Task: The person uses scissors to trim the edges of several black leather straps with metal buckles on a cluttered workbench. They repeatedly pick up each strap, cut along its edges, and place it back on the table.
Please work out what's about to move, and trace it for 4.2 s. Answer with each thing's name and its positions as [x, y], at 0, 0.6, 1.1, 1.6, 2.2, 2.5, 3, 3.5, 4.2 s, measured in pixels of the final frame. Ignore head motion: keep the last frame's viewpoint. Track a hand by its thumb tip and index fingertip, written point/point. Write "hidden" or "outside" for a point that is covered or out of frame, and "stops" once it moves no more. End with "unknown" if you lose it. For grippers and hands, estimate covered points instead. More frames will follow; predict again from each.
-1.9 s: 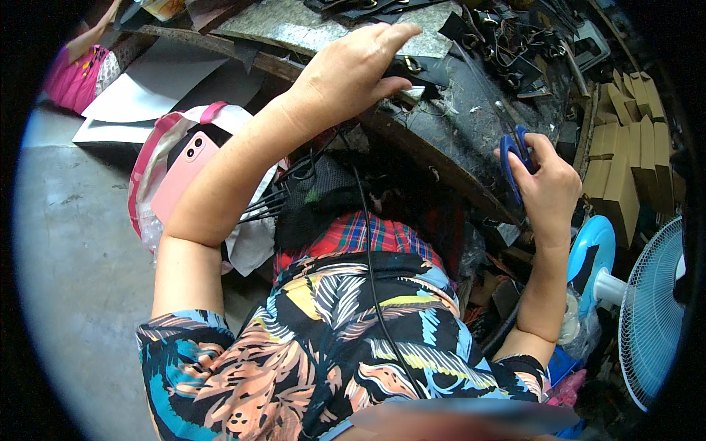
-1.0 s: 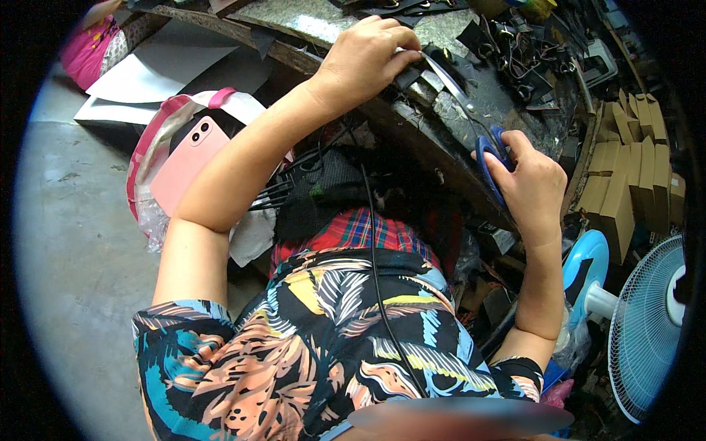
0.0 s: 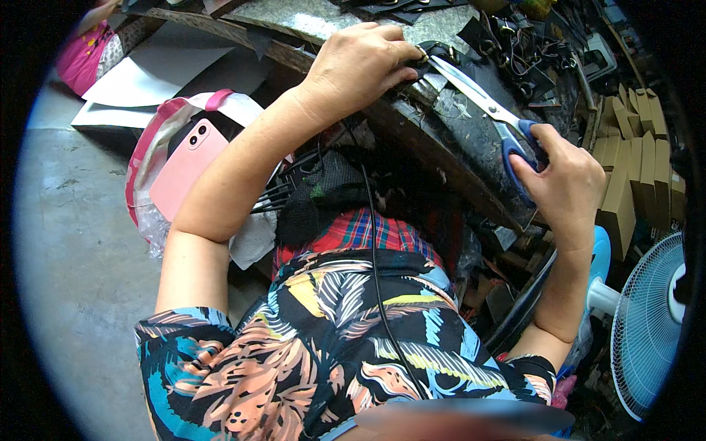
blue-handled scissors: [498, 114] [472, 113] [468, 109] [472, 102] [502, 127] [493, 113] [500, 117] [492, 113] [529, 113]
left hand: [410, 65]/[418, 53] [405, 57]/[402, 50] [395, 49]/[397, 44] [405, 68]/[401, 56] [412, 62]/[417, 52] [407, 50]/[411, 42] [406, 65]/[428, 62] [399, 48]/[410, 43] [414, 82]/[423, 68]
right hand: [518, 157]/[532, 129] [492, 155]/[511, 137] [491, 152]/[511, 135] [499, 143]/[522, 128] [524, 171]/[546, 151] [516, 157]/[534, 136] [521, 165]/[543, 145] [519, 159]/[534, 134] [535, 155]/[554, 145]

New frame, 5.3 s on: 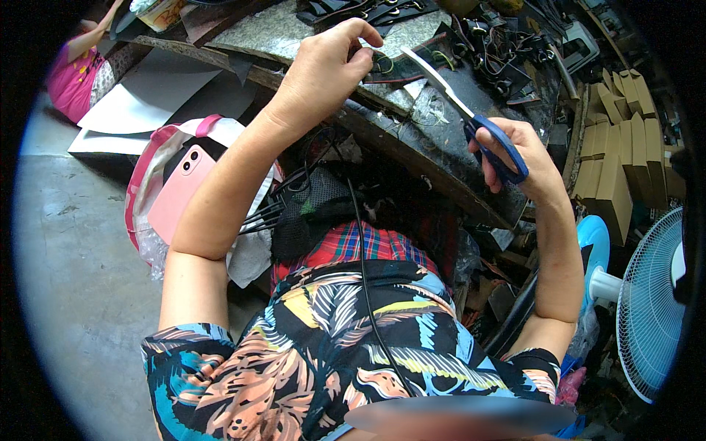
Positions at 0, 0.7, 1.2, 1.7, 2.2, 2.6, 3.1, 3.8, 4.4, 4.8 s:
blue-handled scissors: [462, 111] [494, 116] [469, 121] [467, 109] [459, 114] [463, 109] [459, 110] [463, 107] [449, 108] [454, 103]
black leather strap with metal buckles: [395, 68] [419, 74] [415, 61] [418, 59] [396, 68] [401, 70] [395, 73] [404, 73] [375, 60] [391, 59]
left hand: [367, 51]/[374, 41] [416, 69]/[417, 62] [410, 50]/[407, 42] [413, 48]/[408, 41] [397, 35]/[401, 25] [398, 49]/[397, 47] [402, 43]/[402, 39] [398, 38]/[403, 26] [339, 74]/[352, 52] [374, 66]/[372, 54]
right hand: [473, 128]/[475, 149] [494, 141]/[501, 147] [476, 158]/[502, 145] [469, 148]/[501, 135] [465, 145]/[494, 141] [468, 152]/[502, 137] [461, 150]/[496, 140] [470, 143]/[499, 137] [457, 146]/[487, 135] [463, 139]/[496, 136]

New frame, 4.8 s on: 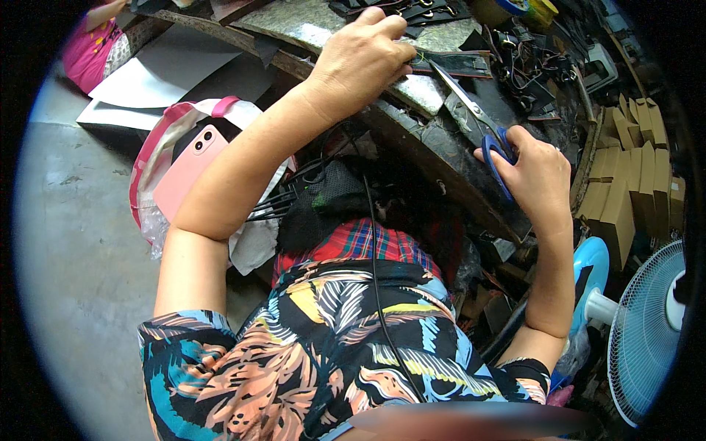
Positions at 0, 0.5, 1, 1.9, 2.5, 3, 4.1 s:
blue-handled scissors: [478, 112] [480, 110] [476, 109] [466, 106] [470, 102] [465, 106] [461, 91]
black leather strap with metal buckles: [421, 62] [428, 57] [423, 60] [429, 60] [436, 61] [424, 56] [424, 57]
left hand: [403, 66]/[403, 54] [413, 47]/[416, 40] [402, 43]/[407, 39] [411, 59]/[411, 48] [421, 70]/[426, 61] [410, 42]/[404, 40] [403, 29]/[401, 26]
right hand: [482, 149]/[514, 150] [486, 149]/[517, 145] [490, 150]/[517, 132] [485, 145]/[506, 130] [493, 139]/[511, 123] [478, 142]/[502, 133] [477, 126]/[501, 113]

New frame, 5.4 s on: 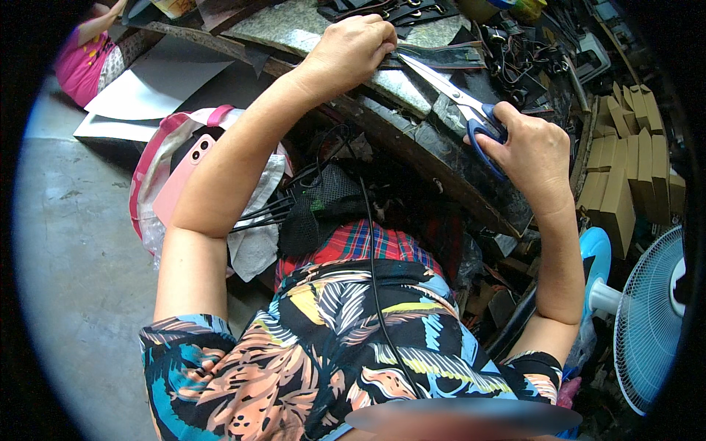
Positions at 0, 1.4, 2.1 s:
blue-handled scissors: [462, 99] [498, 107] [534, 103]
black leather strap with metal buckles: [417, 55] [416, 55] [398, 53]
left hand: [392, 46]/[389, 39] [409, 70]/[405, 39] [373, 43]/[375, 23]
right hand: [481, 134]/[500, 118] [498, 133]/[506, 124] [521, 117]/[519, 115]

